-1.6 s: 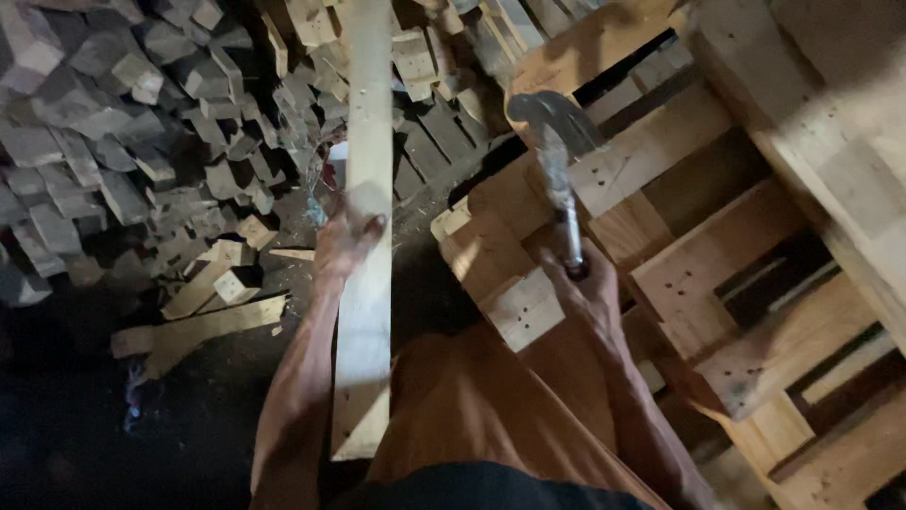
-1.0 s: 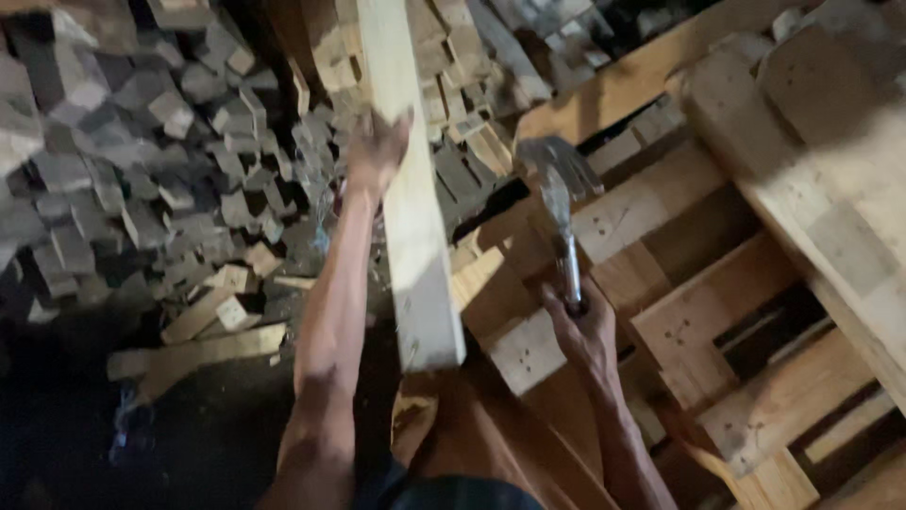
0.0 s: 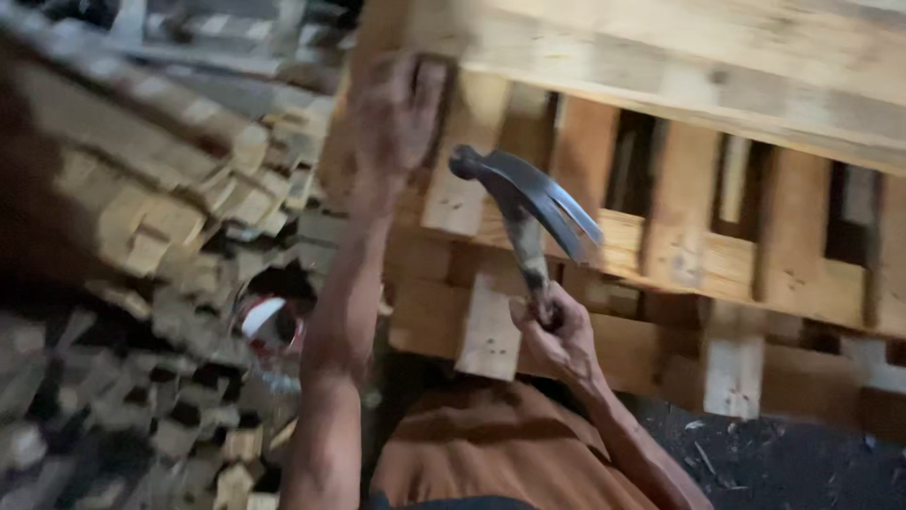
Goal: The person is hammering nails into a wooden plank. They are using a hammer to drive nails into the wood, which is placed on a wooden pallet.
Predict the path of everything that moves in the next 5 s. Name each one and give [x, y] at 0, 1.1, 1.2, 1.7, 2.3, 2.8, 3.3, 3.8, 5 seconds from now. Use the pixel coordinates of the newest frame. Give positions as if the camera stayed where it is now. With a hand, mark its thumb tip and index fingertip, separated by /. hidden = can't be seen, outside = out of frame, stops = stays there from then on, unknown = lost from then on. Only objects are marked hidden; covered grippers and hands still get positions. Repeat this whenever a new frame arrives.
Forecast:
claw hammer with metal handle: [527, 238] [843, 367] [845, 379] [595, 362] [535, 341] [540, 352] [554, 353] [508, 362] [538, 327]
long pale wooden plank with bent nails: [679, 82] [811, 179] [781, 261] [669, 350] [663, 334] [661, 344] [670, 345] [658, 338] [657, 342]
left hand: [434, 83]/[419, 66] [802, 202]/[790, 98] [740, 293]/[715, 207] [620, 348]/[608, 304] [595, 332]/[595, 292] [589, 319]/[589, 285] [588, 315]/[591, 283] [585, 319]/[591, 287] [575, 319]/[569, 290]
right hand: [517, 310]/[531, 314] [777, 400]/[783, 415] [753, 403]/[762, 413] [602, 409]/[607, 369] [561, 350]/[560, 313] [549, 368]/[546, 326] [561, 368]/[562, 338] [518, 386]/[517, 345] [531, 360]/[538, 317]

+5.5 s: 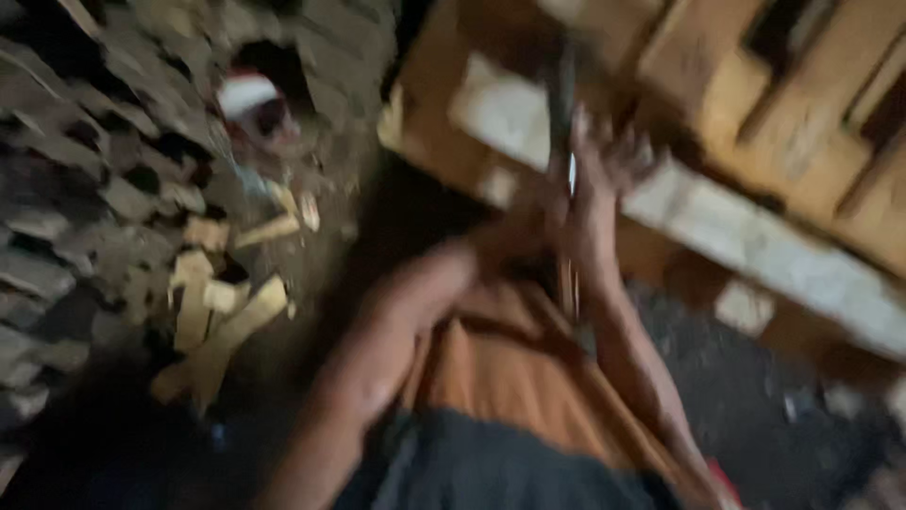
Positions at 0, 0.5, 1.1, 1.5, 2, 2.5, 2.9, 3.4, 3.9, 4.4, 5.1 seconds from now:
claw hammer with metal handle: [563, 149] [630, 137] [556, 163] [660, 223] [860, 405] outside outside outside outside outside outside
long pale wooden plank with bent nails: [715, 220] [720, 236] [717, 243] [745, 241] [785, 267] [798, 279] [801, 279] [802, 275] [801, 276] [802, 278] [789, 277]
left hand: [633, 193]/[648, 151] [630, 198]/[648, 155] [623, 211]/[647, 163] [616, 220]/[647, 171] [732, 288]/[779, 221] [734, 293]/[793, 247] [739, 291]/[800, 248] [740, 292]/[800, 247] [742, 297]/[800, 246] [774, 313]/[807, 248] [812, 306]/[837, 259]
right hand: [589, 172]/[607, 122] [613, 177]/[648, 127] [568, 188]/[584, 140] [644, 265]/[681, 227] [821, 421]/[882, 417] outside outside outside outside outside [892, 346]/[904, 317]

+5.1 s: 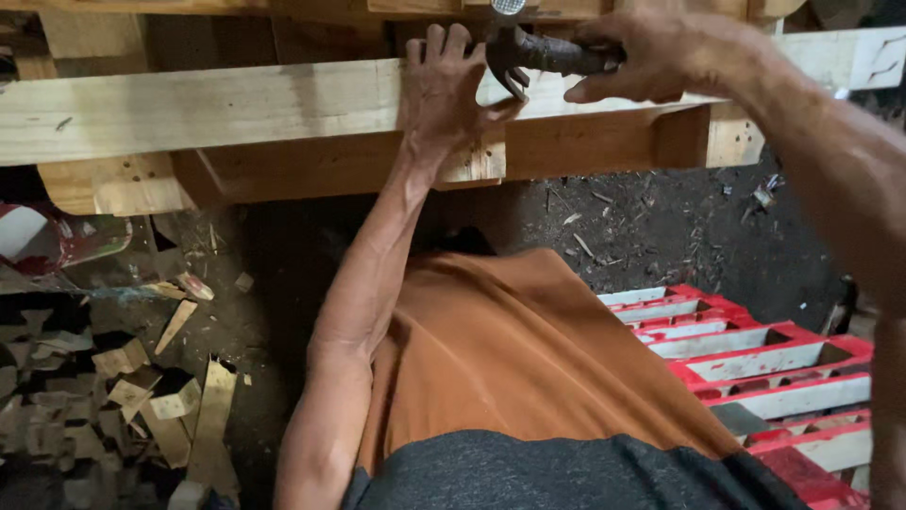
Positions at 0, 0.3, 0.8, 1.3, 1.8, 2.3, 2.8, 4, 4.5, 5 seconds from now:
claw hammer with metal handle: [609, 60] [602, 34] [611, 47] [589, 144] [710, 125] [656, 122] [578, 167] [624, 145] [645, 103] [653, 104]
left hand: [520, 106]/[497, 41] [524, 108]/[503, 39] [530, 114]/[489, 56] [526, 127]/[483, 56] [500, 137]/[477, 52] [496, 148]/[479, 57] [494, 131]/[477, 52] [534, 78]/[514, 45] [552, 68]/[515, 64] [551, 66]/[527, 55]
right hand: [580, 102]/[592, 60] [578, 84]/[591, 63] [597, 73]/[580, 53] [578, 144]/[587, 120] [690, 138]/[720, 89] [629, 168]/[650, 118] [581, 195]/[592, 149] [643, 133]/[621, 110] [665, 57]/[613, 62] [651, 82]/[617, 90]

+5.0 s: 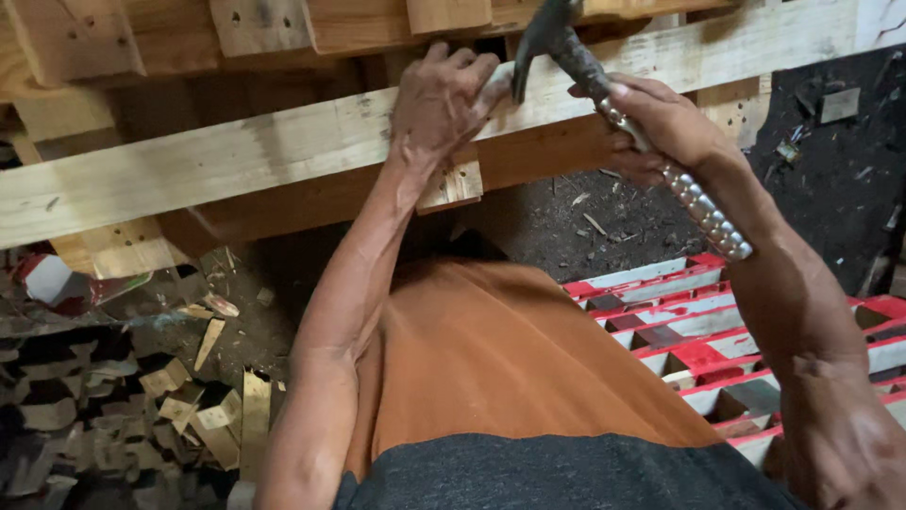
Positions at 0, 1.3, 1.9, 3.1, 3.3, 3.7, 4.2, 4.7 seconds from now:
claw hammer with metal handle: [619, 113] [538, 169] [542, 177] [683, 233] [790, 225] outside [905, 175] [871, 167]
long pale wooden plank with bent nails: [453, 111] [452, 105] [441, 122] [465, 117] [508, 114] [597, 116] [619, 108] [615, 108]
left hand: [510, 84]/[487, 73] [479, 157]/[462, 63] [481, 157]/[466, 60] [490, 151]/[493, 70] [618, 135]/[633, 58] [742, 110]/[753, 29] [740, 114]/[764, 48] [740, 108]/[776, 33]
right hand: [612, 94]/[581, 101] [547, 191]/[581, 142] [536, 204]/[570, 162] [677, 232]/[722, 207] [782, 230]/[815, 210] outside outside outside/[887, 156]

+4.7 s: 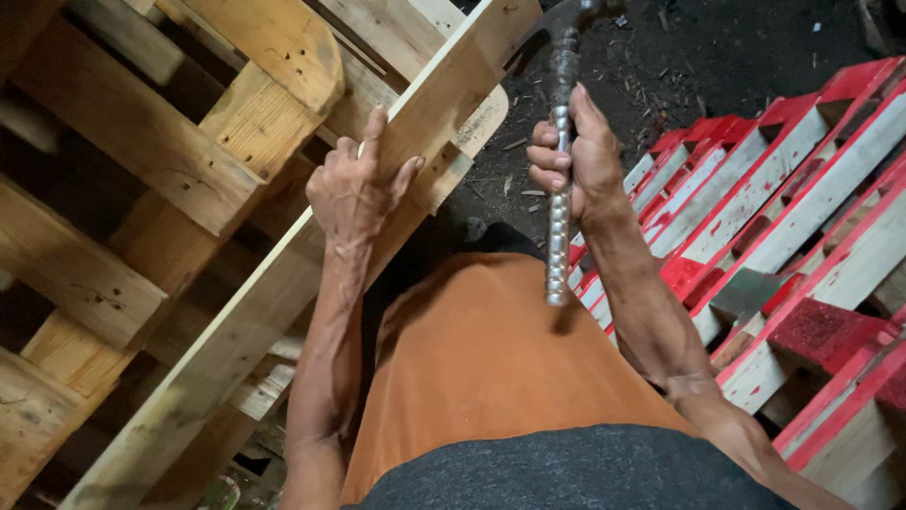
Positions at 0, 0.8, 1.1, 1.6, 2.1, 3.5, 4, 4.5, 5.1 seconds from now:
claw hammer with metal handle: [562, 127] [576, 129] [583, 102] [557, 73] [581, 119] [541, 97] [674, 70] [547, 80] [577, 61]
long pale wooden plank with bent nails: [294, 276] [273, 287] [279, 279] [261, 263] [275, 290] [263, 300] [268, 288] [267, 297] [257, 288]
left hand: [419, 165]/[374, 111] [409, 145]/[368, 93] [407, 144]/[368, 92] [408, 139]/[365, 80] [420, 159]/[363, 112] [411, 152]/[368, 98] [400, 143]/[373, 96] [406, 144]/[379, 96] [396, 143]/[367, 98]
right hand: [586, 89]/[564, 110] [577, 139]/[605, 87] [570, 122]/[600, 67] [561, 97]/[568, 42] [591, 85]/[581, 58] [566, 49]/[519, 48] [612, 67]/outside [547, 113]/[540, 64] [556, 55]/outside

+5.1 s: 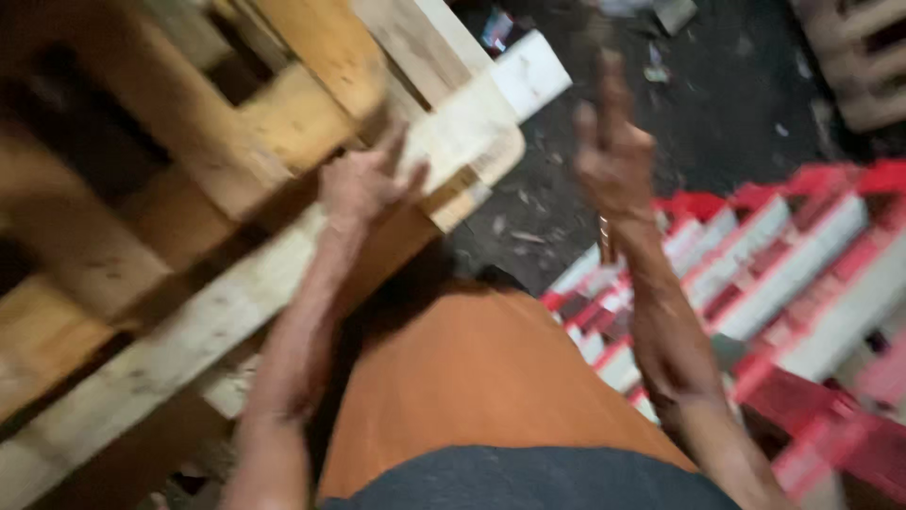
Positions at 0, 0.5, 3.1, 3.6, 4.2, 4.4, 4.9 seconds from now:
claw hammer with metal handle: [604, 113] [745, 163] [568, 51] [476, 180] [459, 176] [454, 174] [442, 172]
long pale wooden plank with bent nails: [269, 283] [277, 282] [291, 278] [292, 290] [274, 301] stops
left hand: [425, 164]/[403, 121] [406, 197]/[377, 188] [399, 231]/[369, 160] [431, 160]/[421, 112] [406, 89]/[414, 81] [421, 140]/[417, 137] [410, 122]/[415, 132]
right hand: [585, 106]/[611, 53] [734, 165]/[697, 143] [563, 15]/[602, 34] [398, 280]/[461, 260] unknown

